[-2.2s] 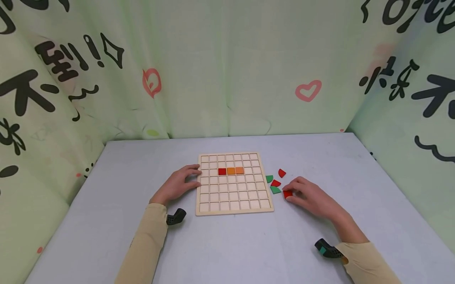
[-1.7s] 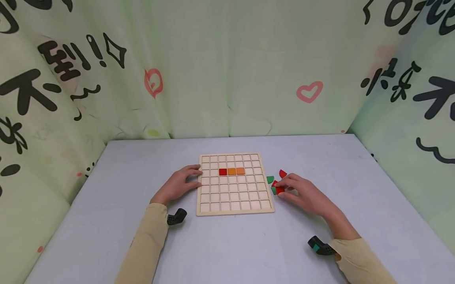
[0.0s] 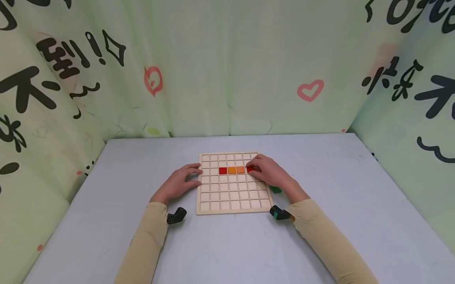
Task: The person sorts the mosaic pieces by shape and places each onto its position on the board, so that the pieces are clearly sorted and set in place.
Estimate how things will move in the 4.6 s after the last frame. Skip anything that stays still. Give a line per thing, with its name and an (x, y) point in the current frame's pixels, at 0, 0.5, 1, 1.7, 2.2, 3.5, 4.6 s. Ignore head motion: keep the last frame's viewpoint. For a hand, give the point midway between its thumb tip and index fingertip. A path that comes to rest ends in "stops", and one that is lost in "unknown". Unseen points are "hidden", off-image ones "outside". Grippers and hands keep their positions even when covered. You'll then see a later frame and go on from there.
right hand: (254, 169) (254, 169) (255, 169) (255, 169) (256, 168) (282, 168) (287, 189)

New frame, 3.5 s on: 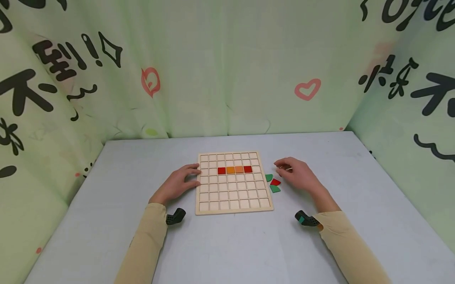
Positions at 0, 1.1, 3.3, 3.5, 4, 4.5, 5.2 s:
green quarter-circle tile: (275, 189) (275, 189) (281, 194) (283, 191) (285, 192) (282, 192) (282, 190)
right hand: (281, 167) (285, 188) (284, 195) (286, 193) (291, 191) (286, 193) (286, 191)

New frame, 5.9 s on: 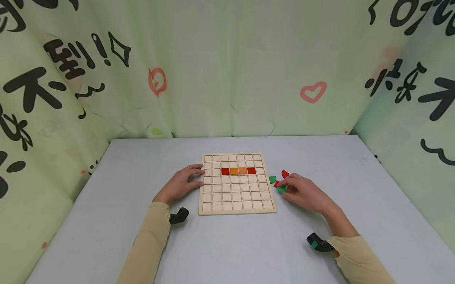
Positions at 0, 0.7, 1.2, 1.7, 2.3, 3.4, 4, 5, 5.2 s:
green quarter-circle tile: (282, 190) (248, 177) (229, 179) stops
right hand: (285, 191) (252, 179) (234, 181) (231, 179) (231, 179) (232, 178) (232, 178) (236, 177) (245, 175)

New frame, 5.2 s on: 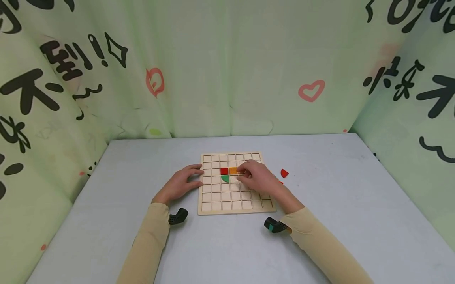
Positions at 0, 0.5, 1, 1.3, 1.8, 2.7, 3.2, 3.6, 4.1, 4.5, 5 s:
right hand: (244, 174) (281, 178) (289, 184) (280, 179) (276, 179) (279, 174) stops

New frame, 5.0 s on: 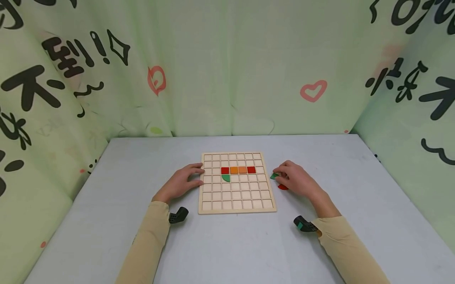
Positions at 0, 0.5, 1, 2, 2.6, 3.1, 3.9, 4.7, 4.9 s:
green quarter-circle tile: (274, 176) (274, 177) (274, 175) (276, 173) (274, 176) (275, 175) (274, 171) (245, 175) (241, 177)
right hand: (281, 176) (278, 176) (279, 175) (282, 175) (278, 175) (280, 175) (278, 173) (249, 176) (246, 177)

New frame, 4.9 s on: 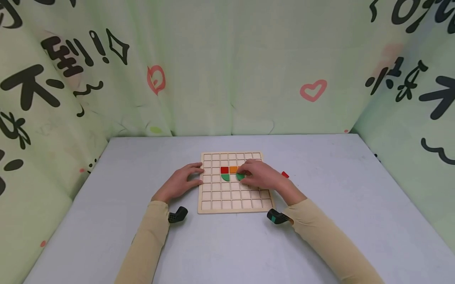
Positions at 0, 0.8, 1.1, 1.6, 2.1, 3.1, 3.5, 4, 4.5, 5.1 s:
right hand: (245, 177) (240, 177) (240, 177) (240, 176) (240, 176) (241, 176) (240, 176) (241, 176) (254, 172) (293, 171)

